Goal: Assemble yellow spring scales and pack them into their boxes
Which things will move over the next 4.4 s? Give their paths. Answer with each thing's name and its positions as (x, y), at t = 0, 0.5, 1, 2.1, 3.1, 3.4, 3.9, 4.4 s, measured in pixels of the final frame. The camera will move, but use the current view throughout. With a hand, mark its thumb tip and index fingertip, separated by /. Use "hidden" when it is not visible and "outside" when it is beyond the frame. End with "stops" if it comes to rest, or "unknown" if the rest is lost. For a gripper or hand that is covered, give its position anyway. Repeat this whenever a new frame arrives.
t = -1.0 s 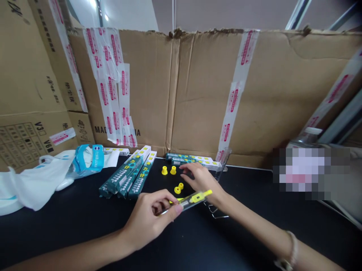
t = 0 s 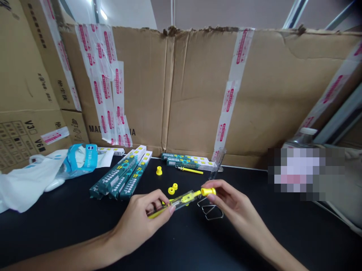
clear spring scale tube with yellow rod: (175, 204) (176, 208) (178, 209) (176, 216) (176, 211) stops
yellow plastic end cap: (208, 192) (202, 196) (202, 199) (200, 207) (200, 200) stops
left hand: (172, 206)/(169, 211) (173, 210)/(169, 216) (173, 213)/(168, 219) (171, 218)/(169, 223) (173, 213)/(168, 221) (173, 211)/(167, 219) stops
right hand: (207, 191)/(204, 188) (205, 196)/(197, 187) (203, 200)/(200, 194) (199, 213)/(204, 208) (201, 201)/(197, 194) (200, 201)/(195, 192) (199, 195)/(194, 196) (201, 200)/(196, 191)

